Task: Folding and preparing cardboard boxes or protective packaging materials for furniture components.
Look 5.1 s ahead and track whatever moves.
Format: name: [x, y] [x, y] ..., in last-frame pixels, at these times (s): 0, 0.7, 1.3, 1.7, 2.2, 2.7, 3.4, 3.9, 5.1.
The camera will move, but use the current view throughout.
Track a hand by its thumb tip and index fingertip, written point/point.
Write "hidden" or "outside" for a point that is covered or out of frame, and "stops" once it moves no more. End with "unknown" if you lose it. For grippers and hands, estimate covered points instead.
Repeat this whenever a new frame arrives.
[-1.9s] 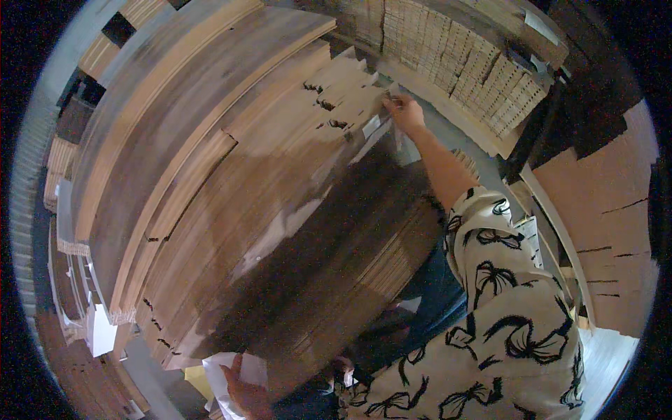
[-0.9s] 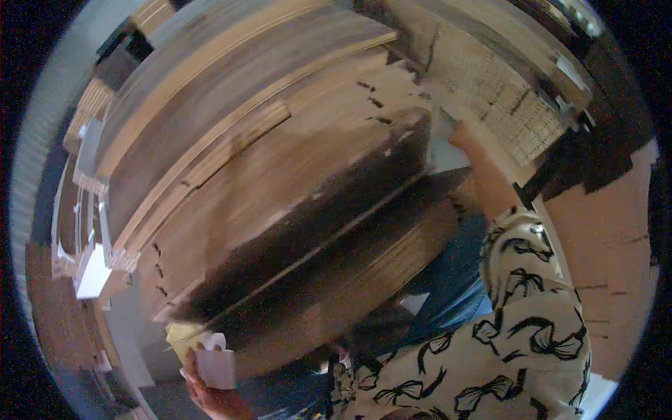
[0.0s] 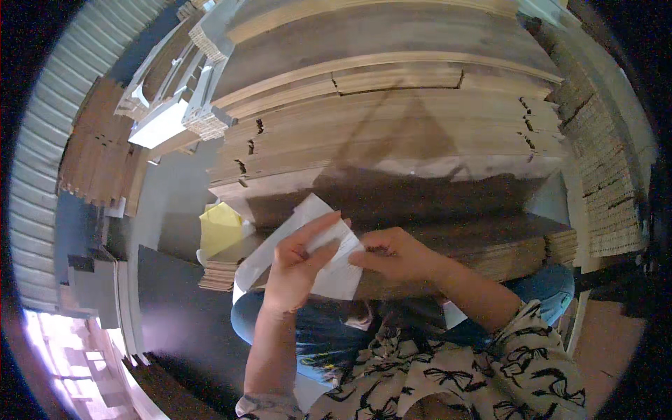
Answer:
white label backing strip: [315, 239] [318, 244] [314, 244] [323, 243] [324, 252] [313, 233] [306, 241] [323, 249] [331, 239]
small white label: [338, 268] [386, 214] [538, 168] [536, 167] [542, 182] hidden hidden hidden hidden
small white label: hidden hidden hidden hidden hidden [325, 249] [325, 268] [333, 257] [535, 163]
long flat cardboard sheet: [388, 194] [388, 194] [388, 194] [410, 190] [420, 196] [387, 233] hidden hidden hidden
long flat cardboard sheet: hidden hidden hidden hidden hidden [392, 191] [392, 191] [392, 191] [433, 185]
left hand: [336, 246]/[334, 212] [310, 214]/[333, 218] [308, 219]/[325, 225] [313, 217]/[332, 222] [312, 230]/[323, 229] [311, 229]/[304, 192] [314, 259]/[304, 225] [326, 246]/[334, 232] [324, 219]/[325, 222]
right hand: [355, 260]/[352, 255] [411, 218]/[412, 211] [543, 168]/[549, 170] [552, 158]/[556, 162] [560, 171]/[562, 173] [417, 224]/[410, 201] [335, 257]/[338, 236] [356, 247]/[355, 239] [556, 158]/[561, 165]

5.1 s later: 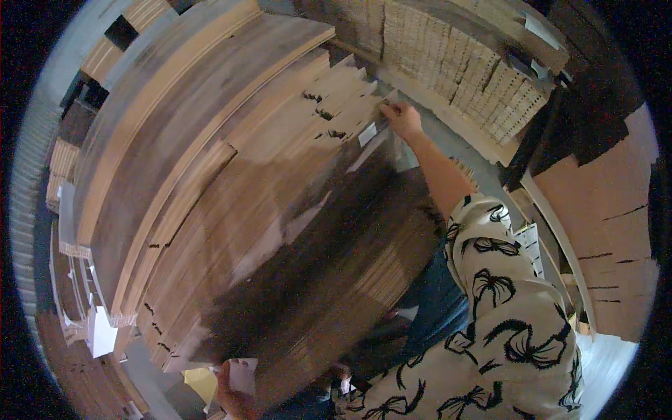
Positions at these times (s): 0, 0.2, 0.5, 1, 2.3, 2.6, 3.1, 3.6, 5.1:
white label backing strip: [240, 375] [241, 377] [229, 386] [218, 389] [244, 385] [239, 382] [240, 379] [234, 380] outside
small white label: [366, 133] [366, 133] [387, 138] hidden hidden hidden hidden hidden hidden
small white label: hidden hidden hidden [237, 390] [239, 354] [345, 172] [370, 133] [365, 133] hidden
long flat cardboard sheet: [292, 244] [293, 246] [296, 253] [269, 340] hidden hidden hidden hidden hidden
left hand: [220, 371]/[229, 363] [216, 376]/[229, 365] [223, 392]/[218, 380] [224, 396]/[198, 374] [210, 387]/[226, 372] [213, 397]/[225, 382] [207, 381]/[218, 370] [203, 381]/[219, 370] [191, 416]/[154, 391]
right hand: [381, 109]/[394, 108] [379, 109]/[385, 113] [396, 111]/[404, 113] [267, 341]/[254, 325] [251, 356]/[251, 350] [351, 173]/[354, 162] [371, 131]/[377, 118] [379, 108]/[389, 110] [246, 409]/[219, 394]

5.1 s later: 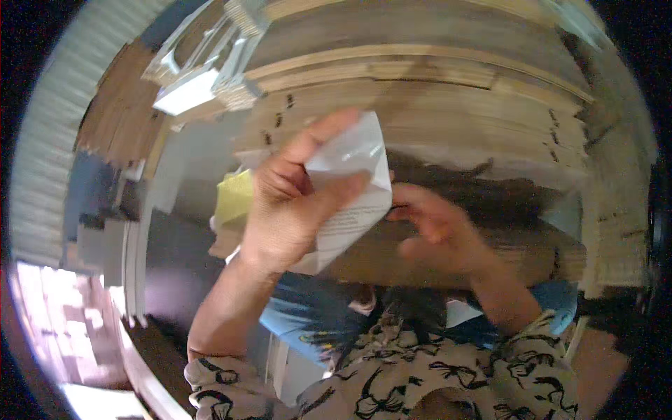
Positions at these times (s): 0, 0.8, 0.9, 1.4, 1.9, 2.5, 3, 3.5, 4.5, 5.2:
white label backing strip: [344, 189] [399, 231] [402, 234] [412, 228] [368, 216] [367, 223] [377, 194] [376, 203] [384, 219] [358, 214]
small white label: [344, 226] [399, 245] [404, 244] [409, 222] [548, 182] [567, 181] [571, 198] hidden hidden hidden
small white label: hidden hidden hidden hidden hidden hidden hidden hidden [393, 215] [566, 179]
left hand: [365, 187]/[357, 122] [409, 222]/[411, 181] [415, 225]/[417, 181] [426, 190]/[422, 186] [342, 169]/[366, 182] [355, 185]/[363, 190] [351, 186]/[341, 152] [376, 182]/[369, 144] [369, 174]/[390, 188] [347, 205]/[352, 203]
right hand: [398, 243]/[385, 204] [428, 208]/[435, 187] [429, 208]/[435, 189] [431, 217]/[439, 204] [555, 189]/[563, 180] [583, 183]/[588, 188] [587, 188]/[589, 193] [423, 206]/[412, 197] [411, 214]/[414, 204] [570, 179]/[574, 183]

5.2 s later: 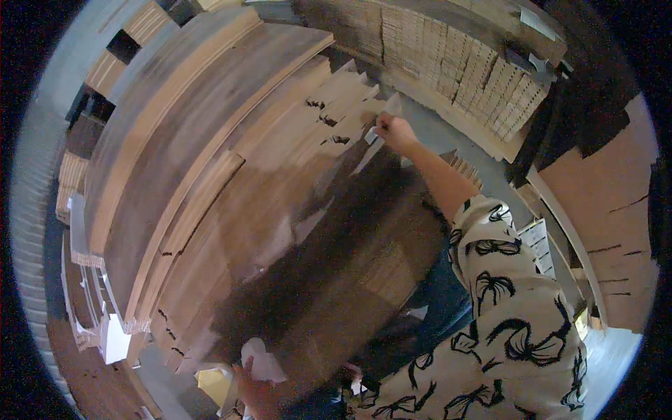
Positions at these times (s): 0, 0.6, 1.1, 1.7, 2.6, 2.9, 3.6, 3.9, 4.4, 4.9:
white label backing strip: [261, 362] [263, 365] [220, 392] [247, 386] [255, 366] [267, 366] [261, 365] [230, 398] [216, 402] [248, 394]
small white label: hidden hidden hidden [260, 384] [302, 240] [385, 136] [380, 125] hidden hidden hidden
small white label: hidden hidden hidden hidden hidden hidden hidden hidden [229, 405] [239, 382]
long flat cardboard sheet: [299, 241] [299, 240] [318, 260] hidden hidden hidden hidden hidden hidden hidden
long flat cardboard sheet: hidden hidden hidden [299, 247] [299, 247] [299, 247] [310, 237] [331, 279] [272, 360] hidden
left hand: [247, 368]/[252, 358] [251, 376]/[246, 363] [223, 398]/[189, 376] [239, 389]/[222, 367] [217, 358]/[240, 344] [234, 357]/[256, 350] [245, 352]/[252, 342] [219, 397]/[210, 378] [204, 398]/[182, 373] [241, 385]/[231, 365]
right hand: [374, 131]/[381, 126] [381, 112]/[391, 107] [367, 152]/[362, 138] [268, 381]/[268, 374] [311, 227]/[311, 220] [392, 132]/[395, 123] [385, 102]/[390, 95] [418, 115]/[422, 110] [248, 406]/[239, 397] [242, 374]/[233, 365]

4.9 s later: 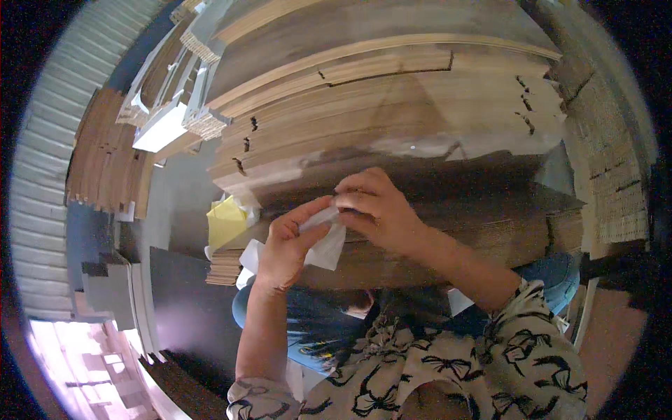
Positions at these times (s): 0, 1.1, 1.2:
white label backing strip: [320, 241] [323, 226] [319, 227]
small white label: [328, 223] [541, 142] [537, 140]
left hand: [328, 227]/[331, 202] [312, 188]/[331, 196] [309, 190]/[328, 198]
right hand: [343, 217]/[343, 201] [545, 143]/[553, 142] [544, 142]/[552, 141]

